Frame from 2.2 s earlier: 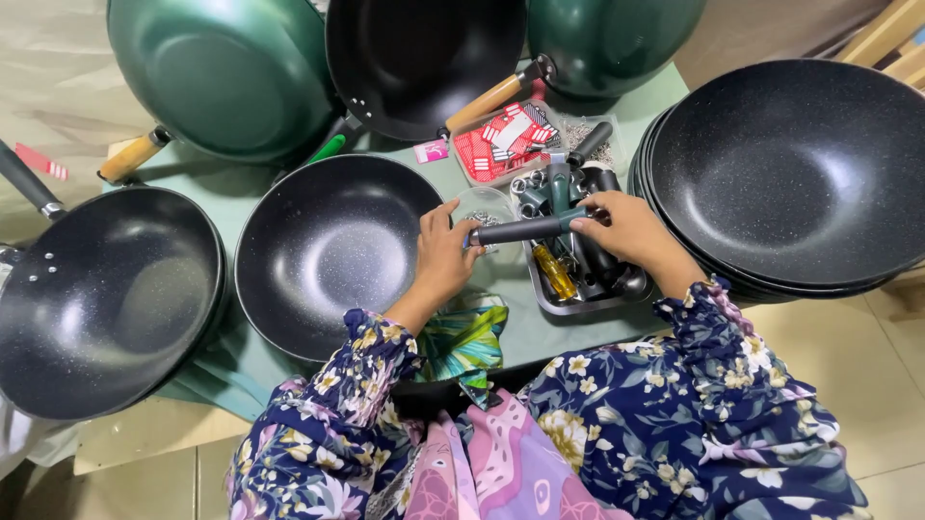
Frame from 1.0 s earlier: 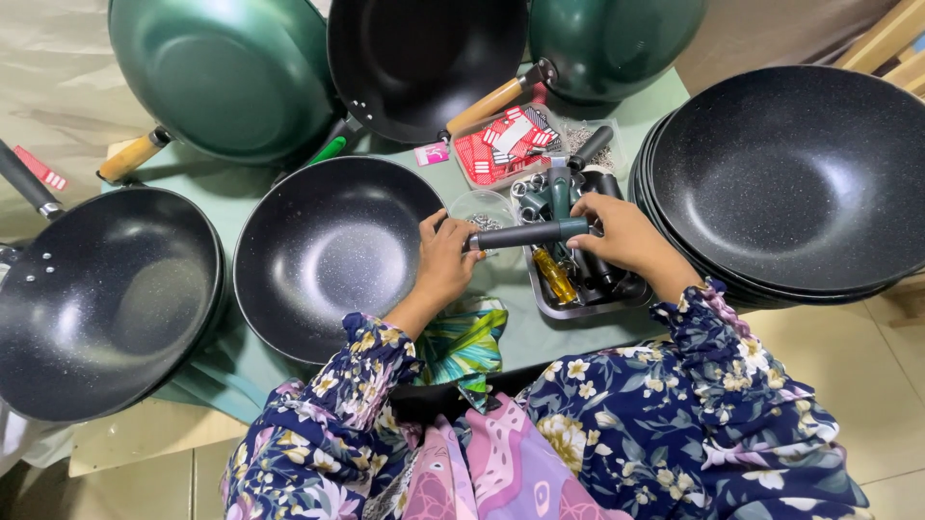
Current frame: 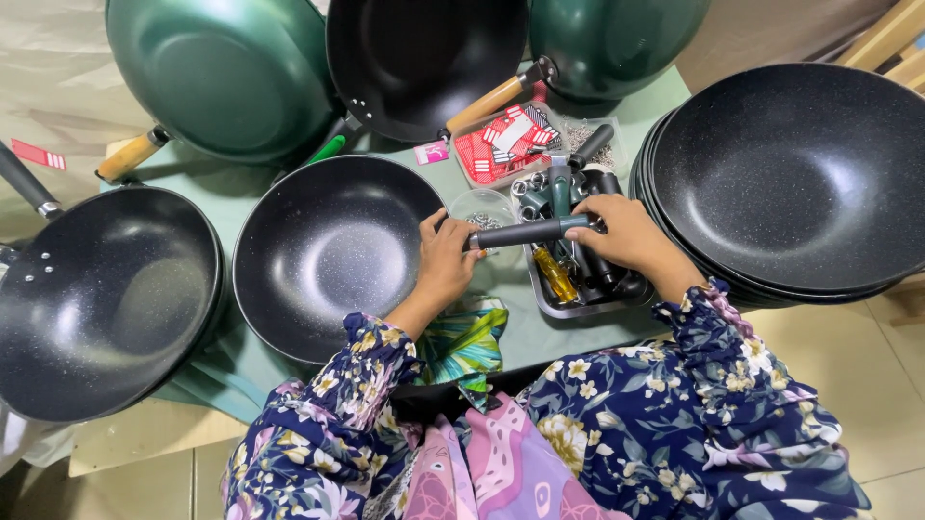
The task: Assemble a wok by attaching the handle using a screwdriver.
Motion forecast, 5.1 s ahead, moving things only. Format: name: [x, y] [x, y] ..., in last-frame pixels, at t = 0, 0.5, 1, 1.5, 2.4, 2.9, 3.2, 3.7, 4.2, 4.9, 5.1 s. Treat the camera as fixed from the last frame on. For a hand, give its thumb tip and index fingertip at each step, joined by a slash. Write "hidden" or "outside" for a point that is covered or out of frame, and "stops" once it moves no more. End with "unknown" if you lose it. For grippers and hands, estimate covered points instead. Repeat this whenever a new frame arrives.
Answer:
right hand: [568, 233]/[574, 215] [571, 243]/[573, 217] [569, 244]/[571, 212] [570, 236]/[574, 215] [568, 231]/[573, 211] [566, 232]/[573, 211] [568, 231]/[574, 211] [570, 234]/[574, 216] [569, 230]/[572, 212] [600, 210]/[589, 205] [607, 198]/[595, 205]

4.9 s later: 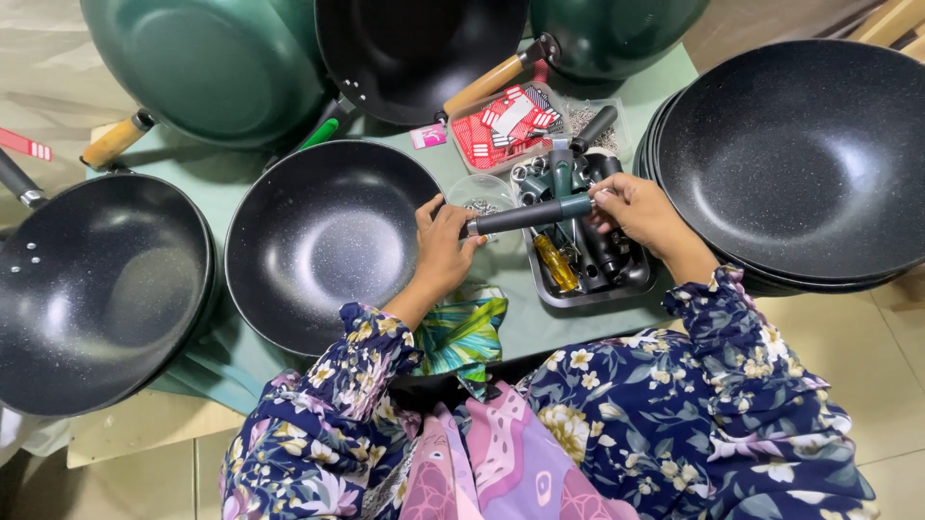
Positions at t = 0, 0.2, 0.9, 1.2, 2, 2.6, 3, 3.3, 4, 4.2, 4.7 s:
right hand: [601, 195]/[590, 191] [609, 184]/[596, 191] [605, 184]/[592, 194] [606, 188]/[597, 193] [607, 183]/[595, 189] [607, 186]/[594, 194] [607, 185]/[593, 192] [585, 215]/[591, 190] [580, 222]/[589, 194] [578, 206]/[595, 203] [575, 216]/[585, 198]

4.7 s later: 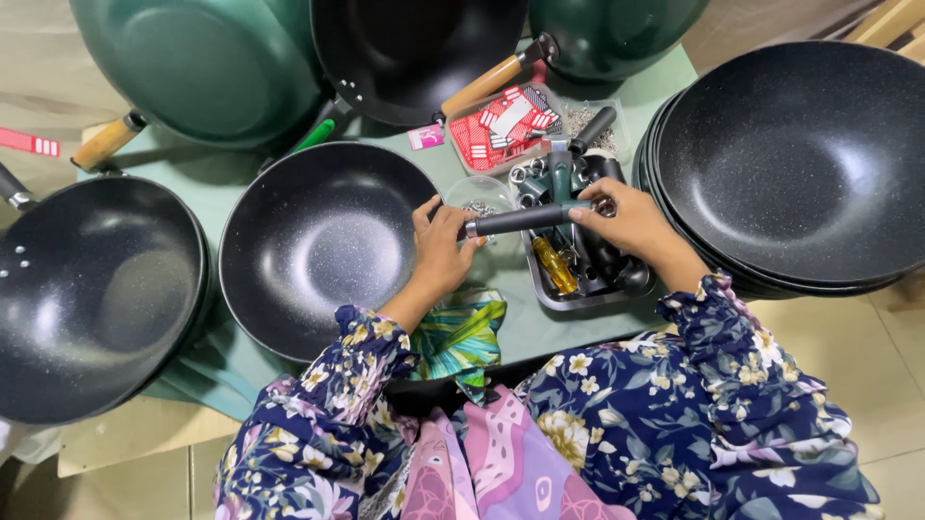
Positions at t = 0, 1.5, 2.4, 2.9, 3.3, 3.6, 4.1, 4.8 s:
right hand: [573, 215]/[582, 197] [586, 212]/[584, 198] [588, 187]/[583, 197] [597, 195]/[591, 187] [602, 193]/[596, 179] [606, 188]/[599, 181] stops

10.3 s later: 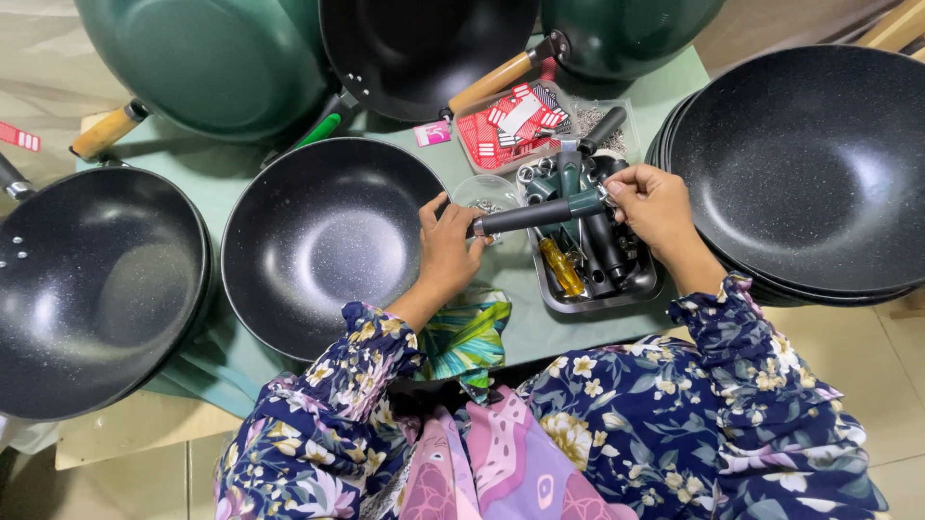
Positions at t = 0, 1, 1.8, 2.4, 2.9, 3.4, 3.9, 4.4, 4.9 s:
right hand: [614, 185]/[609, 179] [611, 181]/[608, 175] [599, 193]/[599, 185] [610, 198]/[602, 172] [608, 201]/[601, 173] [608, 207]/[599, 172] [603, 194]/[596, 179] [613, 199]/[599, 171] [612, 205]/[600, 172]

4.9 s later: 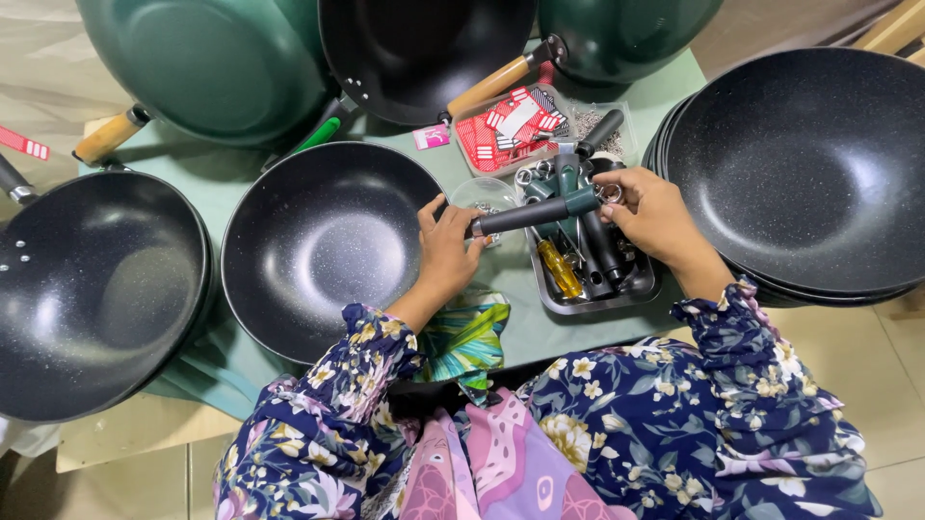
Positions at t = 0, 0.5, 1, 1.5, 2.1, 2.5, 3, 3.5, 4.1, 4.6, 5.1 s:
right hand: [611, 208]/[599, 175] [604, 213]/[594, 178] [609, 205]/[595, 179] [604, 196]/[597, 184] [609, 209]/[599, 185] [607, 191]/[596, 195] [610, 188]/[598, 203] [602, 198]/[595, 201] [609, 212]/[602, 191] [609, 218]/[597, 191] [610, 191]/[596, 198]

